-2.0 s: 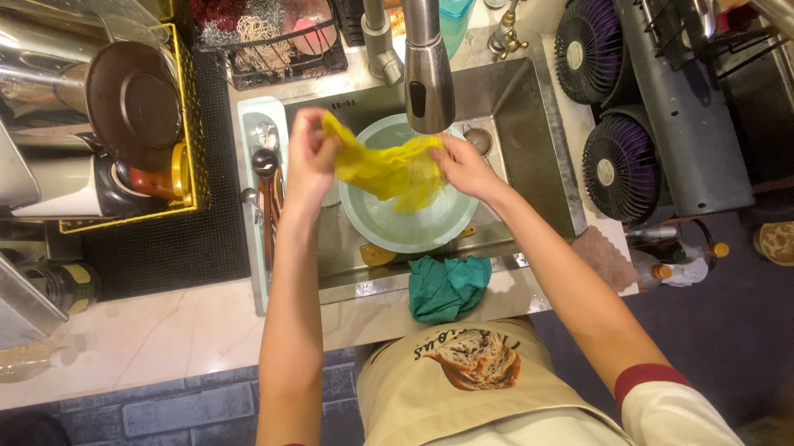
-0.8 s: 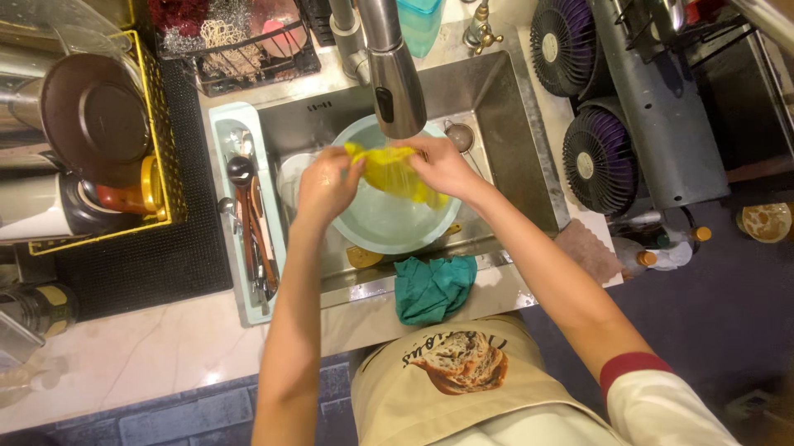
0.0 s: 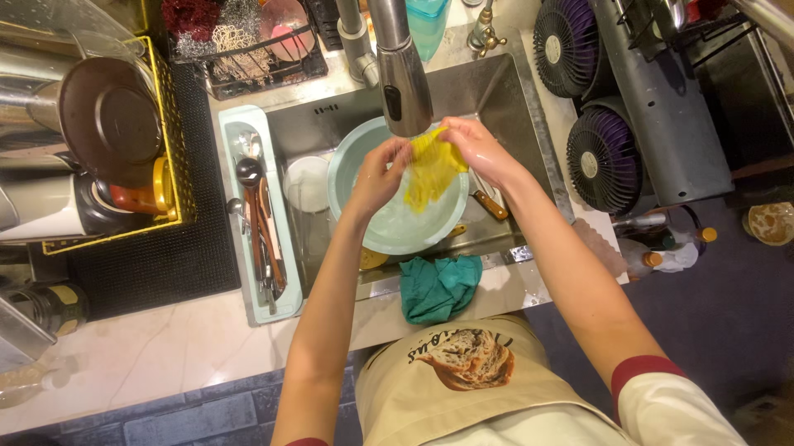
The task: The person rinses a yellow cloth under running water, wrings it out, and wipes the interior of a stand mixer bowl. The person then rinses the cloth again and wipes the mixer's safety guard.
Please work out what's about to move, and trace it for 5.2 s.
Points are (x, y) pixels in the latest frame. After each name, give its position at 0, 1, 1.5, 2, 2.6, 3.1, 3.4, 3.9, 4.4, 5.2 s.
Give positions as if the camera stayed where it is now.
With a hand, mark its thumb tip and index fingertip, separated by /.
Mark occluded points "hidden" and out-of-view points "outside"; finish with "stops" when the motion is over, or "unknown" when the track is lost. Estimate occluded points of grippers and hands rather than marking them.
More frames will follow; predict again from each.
yellow cloth: (432, 168) (428, 173) (435, 174) (435, 157) (396, 174) (364, 173) (395, 184) (413, 176) (420, 160) (423, 155)
left hand: (409, 151)/(412, 154) (411, 163)/(419, 164) (416, 164)/(426, 164) (402, 166)/(405, 174) (393, 140)/(377, 141) (368, 148)/(355, 130) (375, 151)/(361, 141) (419, 164)/(418, 152) (404, 140)/(403, 114) (401, 181)/(393, 169)
right hand: (441, 137)/(435, 142) (438, 137)/(439, 143) (450, 136)/(447, 143) (452, 119)/(445, 122) (428, 156)/(425, 151) (408, 160)/(399, 133) (399, 179)/(406, 174) (429, 178)/(418, 161) (437, 139)/(432, 130) (441, 117)/(438, 111)

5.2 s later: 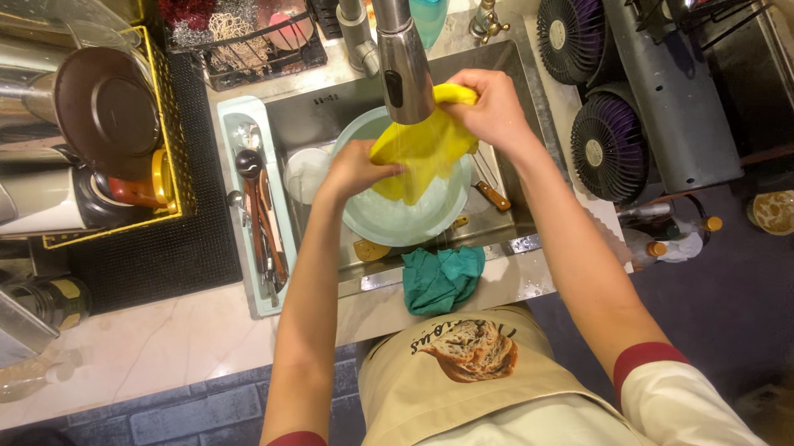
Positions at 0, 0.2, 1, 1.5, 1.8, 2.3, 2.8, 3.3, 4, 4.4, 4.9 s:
yellow cloth: (424, 145) (419, 147) (455, 121) (428, 167) (437, 142) (436, 155) (438, 161) (445, 150) stops
left hand: (402, 171)/(394, 160) (374, 171)/(365, 164) (384, 163)/(386, 163) (432, 147)/(430, 131) (406, 136)/(412, 135) (386, 149)/(407, 164) (419, 152)/(417, 134) (416, 151)/(421, 144) (402, 135)/(403, 138) (421, 142)/(420, 143) (408, 137)/(412, 137)
right hand: (443, 105)/(440, 99) (450, 105)/(446, 93) (493, 53)/(497, 39) (452, 158)/(447, 157) (453, 136)/(441, 129) (437, 130)/(429, 127) (443, 134)/(434, 129) (448, 132)/(441, 130) (451, 123)/(445, 123) (462, 120)/(446, 121) (463, 116)/(445, 117)

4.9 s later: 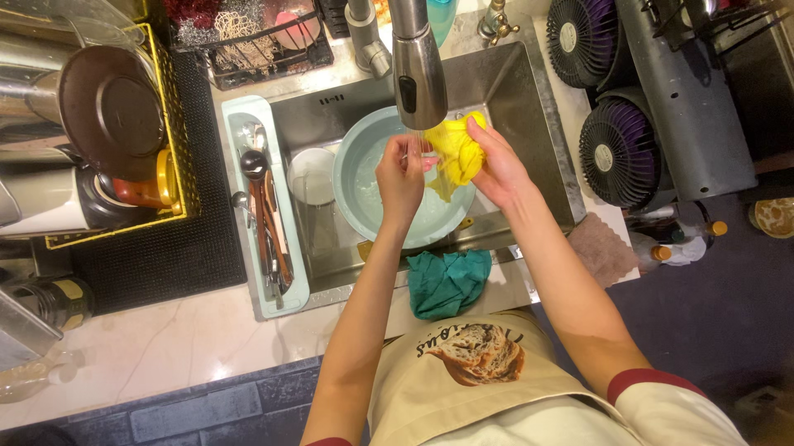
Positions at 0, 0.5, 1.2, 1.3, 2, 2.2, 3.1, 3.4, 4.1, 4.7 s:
left hand: (416, 141)/(420, 141) (432, 143)/(430, 142) (440, 157)/(442, 153) (439, 156)/(442, 152) (425, 154)/(425, 147) (430, 147)/(438, 146) (434, 145)/(433, 138) (408, 138)/(420, 147) (416, 135)/(425, 145) (434, 149)/(428, 143)
right hand: (472, 121)/(454, 122) (468, 124)/(449, 125) (481, 117)/(457, 118) (485, 115)/(455, 116) (499, 109)/(466, 112) (493, 112)/(458, 113) (491, 115)/(458, 117) (487, 122)/(454, 121) (483, 135)/(452, 134) (482, 136)/(448, 138)

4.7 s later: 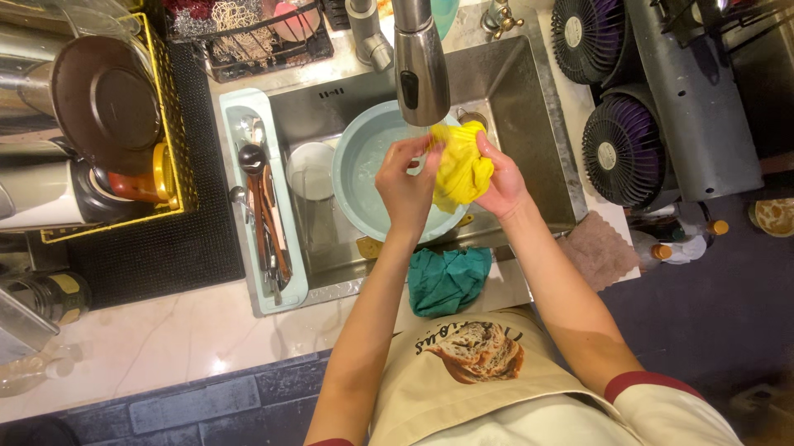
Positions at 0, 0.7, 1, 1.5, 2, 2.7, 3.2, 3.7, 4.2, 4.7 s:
yellow cloth: (459, 164) (461, 159) (464, 159) (457, 161) (462, 157) (438, 149) (414, 150) (427, 153) (443, 146) (426, 165)
left hand: (436, 146)/(430, 140) (415, 141)/(435, 158) (440, 148)/(447, 142) (426, 151)/(428, 132) (415, 143)/(420, 137) (411, 124)/(414, 115) (389, 121)/(384, 118) (400, 121)/(406, 107) (422, 117)/(428, 93) (441, 117)/(435, 117)
right hand: (484, 133)/(450, 134) (492, 130)/(459, 126) (496, 130)/(461, 124) (485, 129)/(453, 129) (492, 126)/(462, 126) (454, 139)/(446, 135) (444, 148)/(445, 144) (464, 124)/(463, 116) (469, 110)/(472, 102) (421, 184)/(413, 166)

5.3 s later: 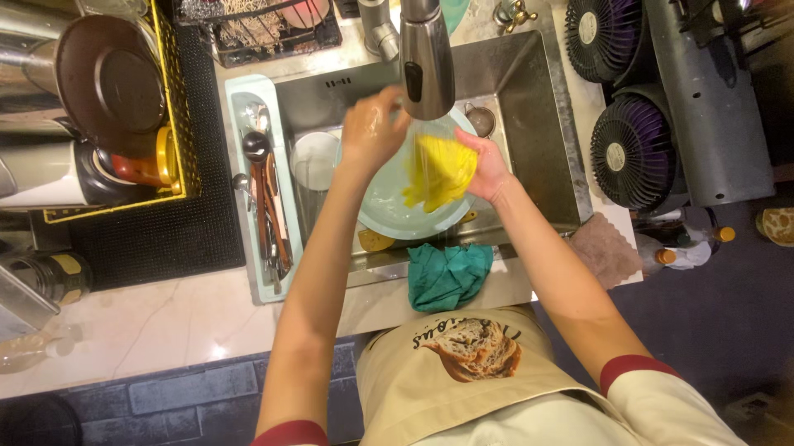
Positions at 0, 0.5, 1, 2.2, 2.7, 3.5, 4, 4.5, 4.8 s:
yellow cloth: (440, 170) (450, 161) (451, 156) (457, 171) (426, 149) (382, 132) (389, 130) (396, 169) (413, 177)
left hand: (410, 112)/(406, 108) (420, 146)/(425, 153) (413, 145)/(405, 160) (464, 131)/(460, 113) (400, 99)/(402, 89) (315, 72)/(322, 70) (343, 128)/(349, 128) (397, 189)/(394, 185) (385, 160)/(382, 153)
right hand: (461, 129)/(430, 133) (489, 118)/(460, 129) (496, 116)/(461, 123) (460, 155)/(471, 99) (431, 150)/(428, 147) (459, 141)/(467, 146) (465, 130)/(467, 117) (429, 200)/(426, 193) (444, 166)/(449, 162)

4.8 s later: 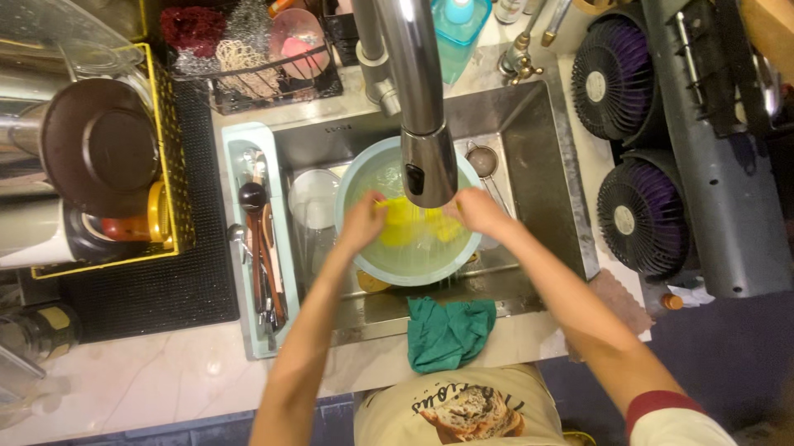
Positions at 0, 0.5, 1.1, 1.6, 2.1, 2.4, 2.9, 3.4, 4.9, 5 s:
yellow cloth: (413, 223) (395, 170) (394, 208) (429, 205) (456, 176) (435, 210) (449, 234) (407, 234) (445, 234) (443, 233)
left hand: (385, 207)/(381, 199) (332, 166)/(324, 152) (405, 251)/(417, 236) (405, 133)/(422, 111) (377, 117)/(399, 87) (412, 184)/(420, 153) (443, 237)/(454, 216) (345, 238)/(345, 226) (435, 256)/(424, 250) (439, 257)/(427, 253)
right hand: (445, 213)/(450, 207) (489, 157)/(487, 134) (429, 240)/(424, 229) (479, 171)/(469, 162) (521, 141)/(512, 136) (472, 176)/(473, 159) (444, 255)/(451, 209) (460, 237)/(448, 212) (462, 232)/(440, 207) (469, 226)/(441, 210)

